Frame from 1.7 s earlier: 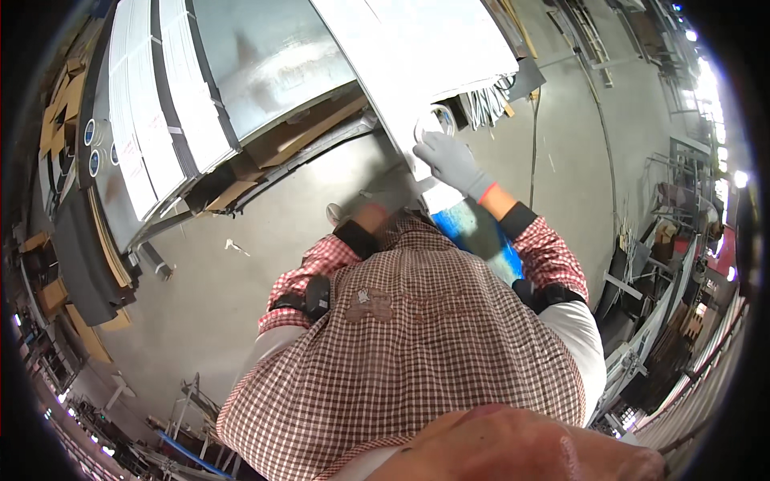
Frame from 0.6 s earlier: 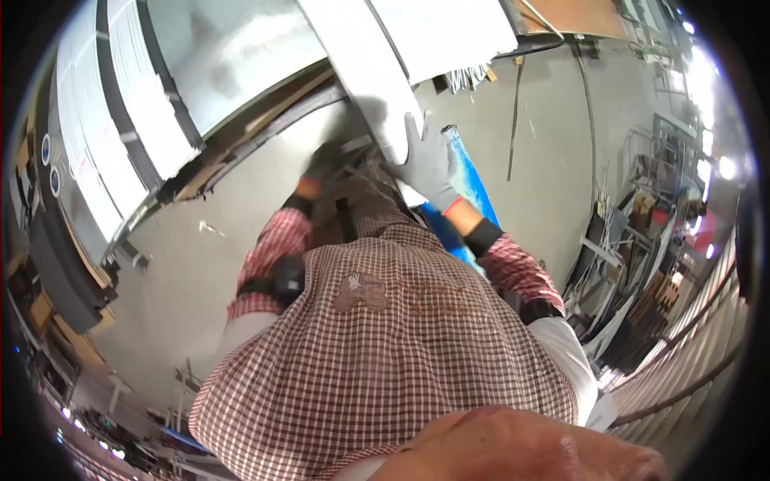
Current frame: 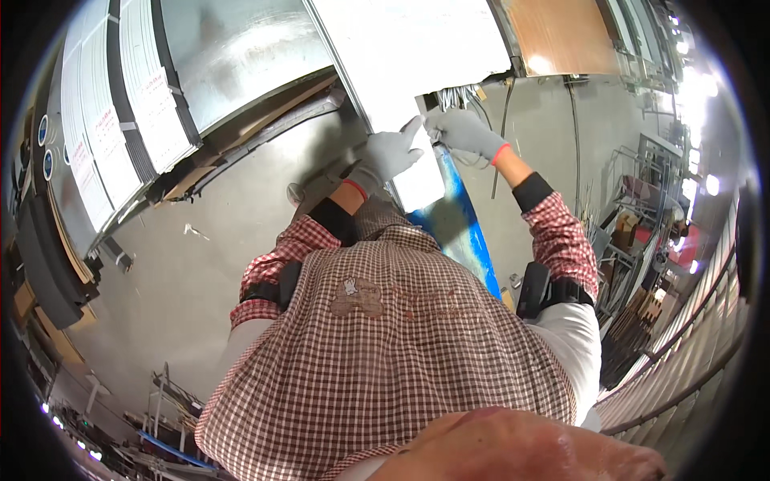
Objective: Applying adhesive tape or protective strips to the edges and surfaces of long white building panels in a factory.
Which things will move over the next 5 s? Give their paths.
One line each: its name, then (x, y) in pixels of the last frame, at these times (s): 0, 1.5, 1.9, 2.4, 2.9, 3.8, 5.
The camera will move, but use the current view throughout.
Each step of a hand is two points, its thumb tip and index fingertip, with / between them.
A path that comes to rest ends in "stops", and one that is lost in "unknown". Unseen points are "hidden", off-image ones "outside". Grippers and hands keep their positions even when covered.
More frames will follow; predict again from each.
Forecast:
roll of white tape: (434, 127) hidden (439, 135) (459, 170) (412, 207) hidden (452, 212)
bundle of long white panels: (379, 84) (372, 93) (389, 113) (401, 136) (442, 229) (440, 223) (341, 105)
left hand: (419, 153)/(414, 128) (394, 171)/(402, 159) (429, 151)/(423, 136) (416, 179)/(396, 158) (406, 212)/(395, 166) (415, 185)/(423, 168) (256, 35)/(278, 29)
right hand: (434, 129)/(435, 125) (393, 176)/(419, 136) (436, 140)/(434, 133) (451, 165)/(449, 164) (432, 208)/(410, 207) (411, 172)/(435, 137) (439, 216)/(433, 182)

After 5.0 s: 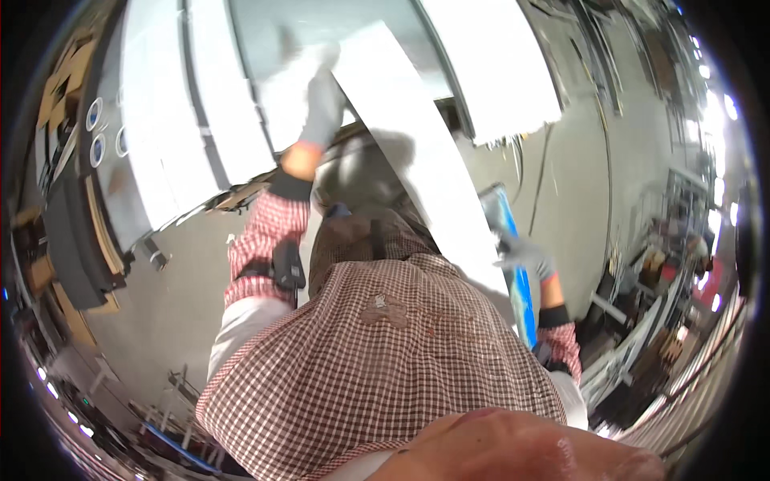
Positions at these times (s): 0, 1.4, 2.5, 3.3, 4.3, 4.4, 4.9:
roll of white tape: (503, 249) (503, 193) (531, 105) (503, 152) (522, 171) (514, 166) (509, 154)
bundle of long white panels: (423, 150) (232, 68) stops
bundle of long white panels: (469, 63) (452, 43) (469, 107) (468, 129) (480, 123) (480, 121) (496, 138)
left hand: (334, 68)/(353, 64) (453, 103)/(456, 105) (497, 196)/(489, 184) (463, 188)/(465, 182) (509, 182)/(508, 170) (506, 182)/(503, 169) (484, 173)/(473, 160)
right hand: (492, 252)/(486, 220) (499, 192)/(499, 191) (516, 123)/(512, 111) (500, 154)/(494, 149) (522, 179)/(530, 159) (516, 176)/(518, 164) (511, 156)/(505, 150)

